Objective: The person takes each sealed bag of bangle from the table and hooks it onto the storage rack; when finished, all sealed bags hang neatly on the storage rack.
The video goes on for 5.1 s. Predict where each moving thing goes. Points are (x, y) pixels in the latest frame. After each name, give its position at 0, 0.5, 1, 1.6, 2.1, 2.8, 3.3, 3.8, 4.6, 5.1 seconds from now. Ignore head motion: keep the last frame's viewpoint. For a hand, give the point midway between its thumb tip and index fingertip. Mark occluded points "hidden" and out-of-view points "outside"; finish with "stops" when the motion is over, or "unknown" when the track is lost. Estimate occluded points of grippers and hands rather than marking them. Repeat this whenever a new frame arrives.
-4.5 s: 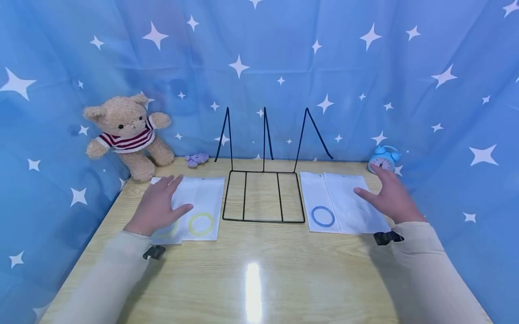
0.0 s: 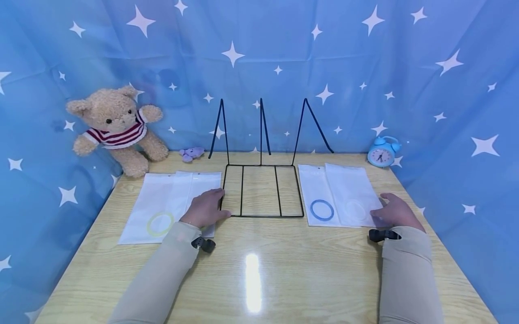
sealed bag with white bangle: (354, 195) (354, 195) (354, 187) (352, 171) (347, 174) (350, 182) (345, 179) (342, 178) (328, 164) (328, 164)
right hand: (385, 205) (379, 204) (382, 196) (382, 181) (376, 183) (380, 189) (376, 186) (373, 185) (358, 183) (353, 188)

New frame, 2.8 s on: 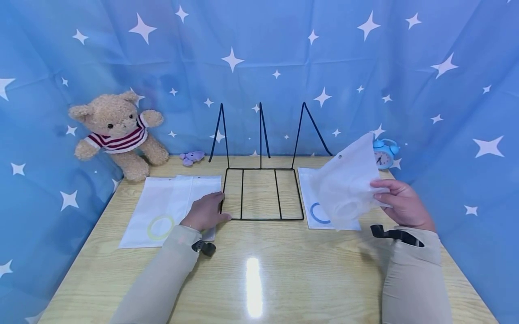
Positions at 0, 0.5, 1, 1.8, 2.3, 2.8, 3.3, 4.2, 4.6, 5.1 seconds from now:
sealed bag with white bangle: (349, 183) (343, 180) (341, 178) (327, 166) (327, 166) (322, 156) (318, 146) (317, 144) (306, 136) (306, 136)
right hand: (379, 190) (375, 188) (371, 186) (357, 184) (352, 190) (350, 184) (347, 177) (346, 179) (349, 178) (350, 196)

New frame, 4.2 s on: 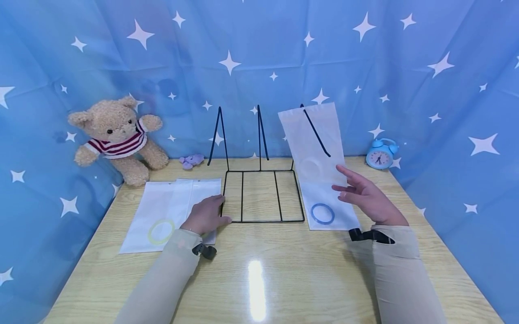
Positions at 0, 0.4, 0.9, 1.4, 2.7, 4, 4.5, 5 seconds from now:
sealed bag with white bangle: (314, 145) (299, 137) stops
sealed bag with blue bangle: (328, 202) (328, 202) (328, 202) (328, 202) (325, 200) (346, 167) (369, 147) (362, 148)
right hand: (345, 179) (348, 178) (350, 196) (353, 208) (354, 218) (369, 181) (388, 170) (380, 171)

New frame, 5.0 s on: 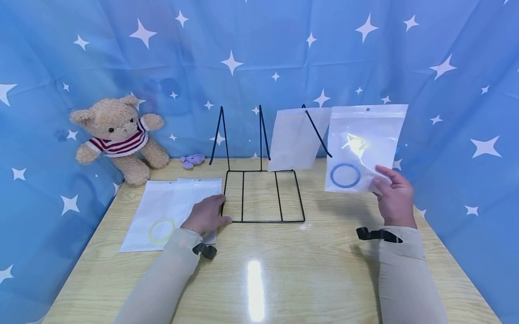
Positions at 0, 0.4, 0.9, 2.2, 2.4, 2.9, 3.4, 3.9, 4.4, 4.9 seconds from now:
sealed bag with blue bangle: (363, 148) (344, 157) (320, 169) (301, 186) (298, 185) (294, 179) (288, 178) (288, 177) (287, 178) (284, 178)
right hand: (381, 172) (369, 176) (353, 184) (341, 198) (339, 197) (331, 194) (326, 194) (325, 197) (323, 199) (318, 199)

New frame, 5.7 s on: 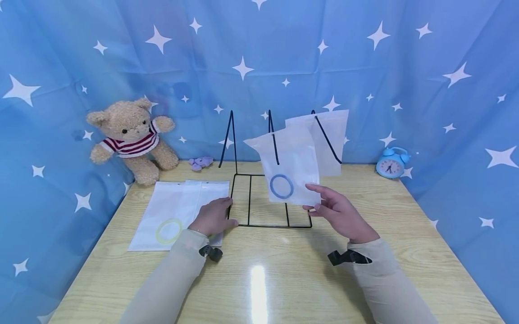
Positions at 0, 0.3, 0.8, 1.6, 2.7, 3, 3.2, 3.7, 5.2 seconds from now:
sealed bag with blue bangle: (288, 167) (287, 165) (285, 153) (281, 149) (274, 145) stops
left hand: (242, 211) (241, 211) (241, 211) (241, 211) (241, 210) (234, 202) (216, 195) (163, 195) (161, 194)
right hand: (317, 196) (317, 195) (316, 192) (317, 192) (315, 215) stops

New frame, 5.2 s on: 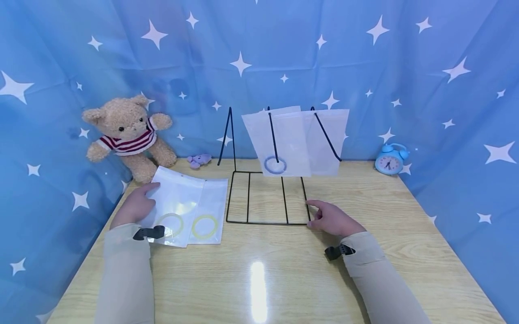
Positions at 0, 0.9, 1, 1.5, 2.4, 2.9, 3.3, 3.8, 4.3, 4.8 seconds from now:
sealed bag with yellow-green bangle: (173, 206) (179, 188) (180, 185) (191, 188) (202, 195) (200, 196) (205, 191) (208, 184) (215, 173) (227, 166)
left hand: (159, 192) (168, 178) (169, 177) (176, 181) (184, 186) (182, 187) (188, 184) (193, 179) (198, 175) (209, 184)

